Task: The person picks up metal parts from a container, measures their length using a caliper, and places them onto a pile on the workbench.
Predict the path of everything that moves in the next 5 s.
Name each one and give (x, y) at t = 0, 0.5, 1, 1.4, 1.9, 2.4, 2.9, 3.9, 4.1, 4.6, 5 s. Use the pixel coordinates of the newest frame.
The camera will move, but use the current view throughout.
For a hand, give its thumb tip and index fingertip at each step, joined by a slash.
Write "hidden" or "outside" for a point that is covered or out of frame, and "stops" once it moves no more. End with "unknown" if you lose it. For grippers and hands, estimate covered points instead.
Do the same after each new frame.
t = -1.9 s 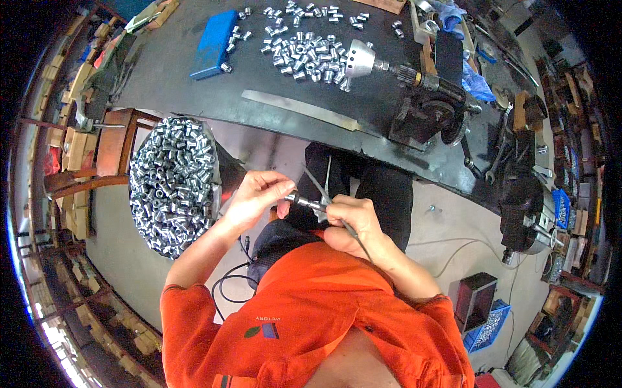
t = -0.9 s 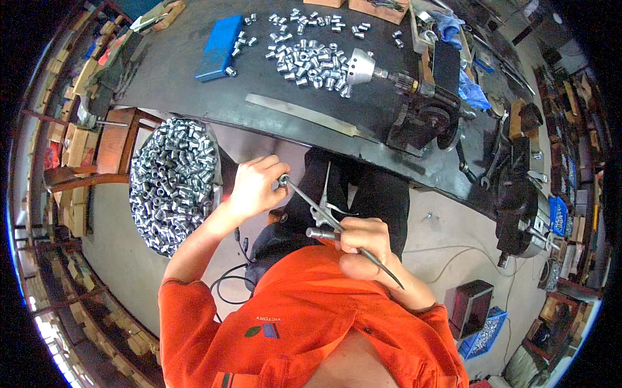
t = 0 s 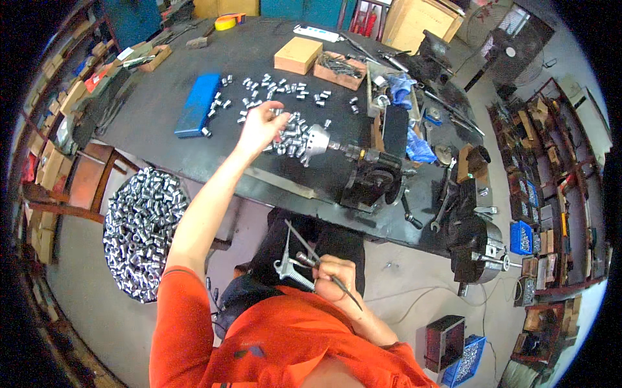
thin metal file and plug gauge: (322, 265) (315, 266) (308, 268) (321, 263) (317, 264) (314, 266) (299, 267) (300, 267) (315, 264) (307, 279) (309, 259)
small silver metal sleeve: hidden hidden hidden hidden hidden (168, 210) (253, 246) (271, 251) (256, 232) (259, 235) (278, 222)
left hand: (288, 119)/(283, 110) (414, 281)/(438, 251) (431, 360)/(466, 359) (232, 213)/(242, 188) (182, 222)/(175, 219) (171, 217)/(169, 211) (252, 257)/(255, 243) (273, 257)/(279, 253) (258, 243)/(263, 233) (256, 240)/(260, 227) (276, 227)/(280, 215)
right hand: (318, 278)/(326, 278) (305, 278)/(315, 278) (313, 283)/(325, 283) (324, 279)/(333, 281) (320, 278)/(327, 280) (317, 279)/(322, 282) (296, 288)/(305, 280) (292, 280)/(304, 277) (311, 279)/(323, 277) (300, 299)/(317, 289) (300, 271)/(314, 269)

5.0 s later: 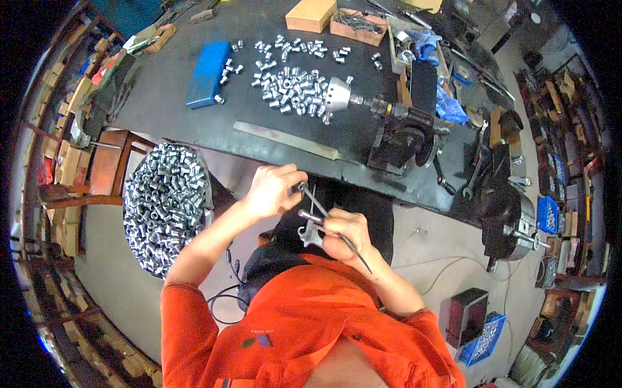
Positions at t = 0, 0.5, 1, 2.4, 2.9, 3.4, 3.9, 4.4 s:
thin metal file and plug gauge: (334, 225) (348, 228) (342, 231) (324, 235) (325, 232) (332, 239) (333, 235) (344, 247)
small silver metal sleeve: (300, 186) (289, 71) hidden hidden hidden hidden hidden hidden
small silver metal sleeve: hidden hidden (199, 178) (283, 222) (295, 221) (301, 226) (303, 218) (280, 197)
left hand: (298, 192)/(302, 178) (297, 77)/(292, 66) (202, 182)/(196, 180) (282, 213)/(287, 220) (297, 222)/(301, 217) (304, 233)/(307, 227) (311, 223)/(313, 221) (280, 201)/(283, 189)
right hand: (324, 239)/(339, 237) (349, 240)/(356, 244) (344, 242)/(351, 245) (318, 257)/(329, 249) (318, 254)/(328, 248) (325, 252)/(338, 251) (325, 249)/(333, 249) (344, 270)/(362, 265)

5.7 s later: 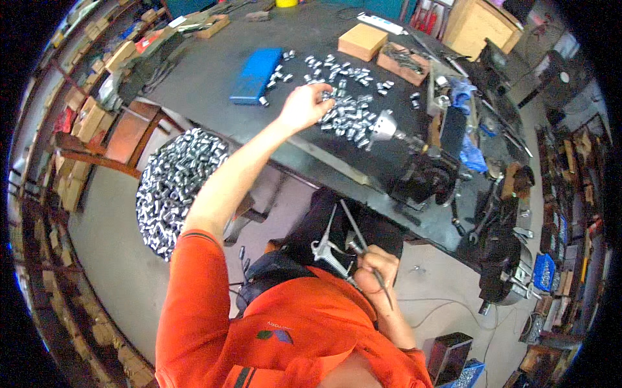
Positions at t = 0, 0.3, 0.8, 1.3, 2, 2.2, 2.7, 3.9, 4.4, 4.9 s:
thin metal file and plug gauge: (366, 252) (356, 252) (356, 254) (342, 256) (337, 248) (339, 248) (347, 267) (368, 252) (358, 254) (360, 257)
small silver metal sleeve: hidden hidden (229, 175) (277, 210) (308, 232) (310, 229) (296, 208) (326, 99) hidden hidden
left hand: (327, 103)/(326, 91) (222, 158)/(228, 148) (225, 181)/(228, 171) (273, 218)/(281, 204) (308, 237)/(312, 231) (313, 237)/(315, 233) (293, 214)/(298, 203) (327, 105)/(327, 96) (220, 178)/(212, 174) (215, 166)/(217, 161)
right hand: (363, 266)/(371, 271) (351, 265)/(360, 269) (351, 268)/(361, 270) (333, 272)/(348, 271) (326, 264)/(335, 261) (328, 265)/(340, 260) (338, 290)/(359, 283) (362, 261)/(372, 268) (353, 265)/(364, 268) (354, 267)/(364, 270)

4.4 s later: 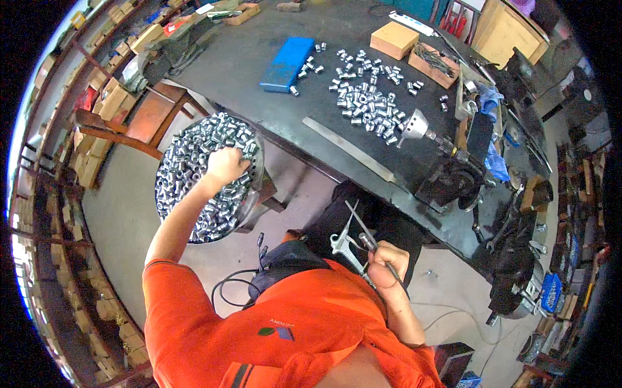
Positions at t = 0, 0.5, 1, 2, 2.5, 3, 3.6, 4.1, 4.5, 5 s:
thin metal file and plug gauge: (378, 250) (380, 254) (366, 251) (356, 241) (375, 247) (366, 258) (365, 244) (384, 249) (373, 248) (374, 252)
small silver metal sleeve: (247, 157) (241, 149) (297, 184) (326, 227) (318, 204) (318, 205) (337, 200) (375, 93) hidden hidden
left hand: (244, 163)/(237, 159) (241, 151)/(243, 146) (287, 185)/(300, 174) (327, 219)/(329, 224) (322, 214)/(326, 204) (315, 208)/(322, 198) (334, 206)/(341, 193) (372, 100)/(367, 92) (240, 144)/(245, 138) (246, 163)/(247, 156)
right hand: (372, 261)/(383, 265) (373, 263)/(383, 268) (357, 266)/(371, 268) (344, 261)/(355, 257) (360, 266)/(378, 263) (356, 279)/(374, 276) (352, 259)/(367, 257) (378, 261)/(391, 268) (369, 259)/(381, 265) (368, 264)/(378, 267)

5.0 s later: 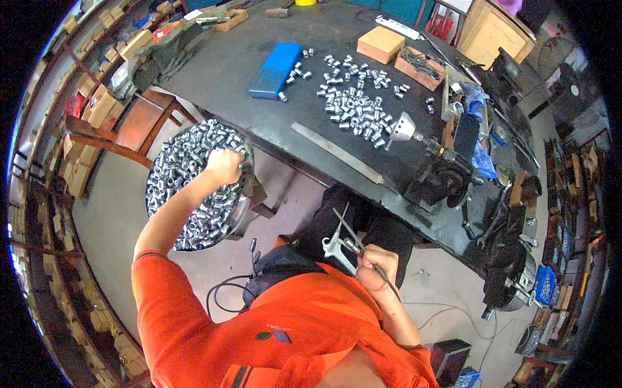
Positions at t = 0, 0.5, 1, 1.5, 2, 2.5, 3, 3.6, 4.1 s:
thin metal file and plug gauge: (366, 253) (356, 252) (350, 247) (353, 247) (367, 262) (349, 256) (375, 251) (366, 252) (371, 256)
small silver metal sleeve: (242, 165) (309, 221) (323, 231) (328, 233) (311, 204) (317, 214) (360, 119) hidden hidden
left hand: (236, 169)/(237, 162) (304, 208)/(313, 218) (323, 231)/(326, 229) (329, 233)/(332, 232) (311, 209)/(316, 199) (316, 219)/(322, 207) (361, 127)/(361, 116) (240, 144)/(245, 136) (245, 154)/(241, 153)
right hand: (361, 265)/(371, 267) (345, 269)/(361, 267) (340, 264)/(351, 261) (342, 261)/(351, 258) (356, 283)/(376, 279) (336, 271)/(353, 267) (370, 261)/(381, 268) (364, 261)/(376, 269) (365, 266)/(378, 272)

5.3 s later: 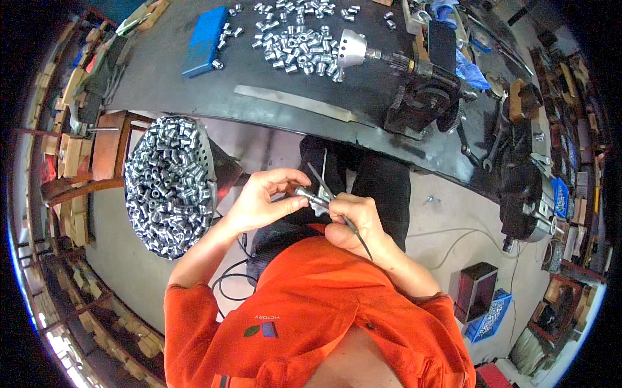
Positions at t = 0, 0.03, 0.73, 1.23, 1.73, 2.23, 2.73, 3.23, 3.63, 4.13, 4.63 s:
thin metal file and plug gauge: (337, 207) (338, 207) (339, 227) (353, 199) (361, 204) (351, 208) (353, 212) (342, 211) (337, 209) (336, 208) (347, 228)
small silver metal sleeve: (302, 192) (303, 192) (284, 180) (305, 123) hidden hidden hidden hidden hidden hidden hidden
small silver metal sleeve: hidden hidden hidden hidden hidden hidden (191, 145) (282, 200) (286, 200) (300, 197) (277, 179)
left hand: (305, 203)/(308, 188) (307, 204)/(310, 189) (284, 186)/(285, 173) (303, 127)/(304, 113) (269, 67)/(268, 54) (193, 155)/(184, 154) (194, 157)/(188, 148) (272, 187)/(287, 194) (282, 184)/(292, 199) (303, 204)/(306, 191) (277, 183)/(279, 170)
right hand: (331, 230)/(344, 223) (331, 230)/(344, 223) (334, 255)/(353, 244) (346, 219)/(362, 220) (359, 216)/(370, 223) (350, 223)/(363, 225) (349, 228)/(362, 228) (333, 237)/(351, 229) (330, 234)/(344, 226) (328, 231)/(337, 225) (343, 257)/(362, 245)

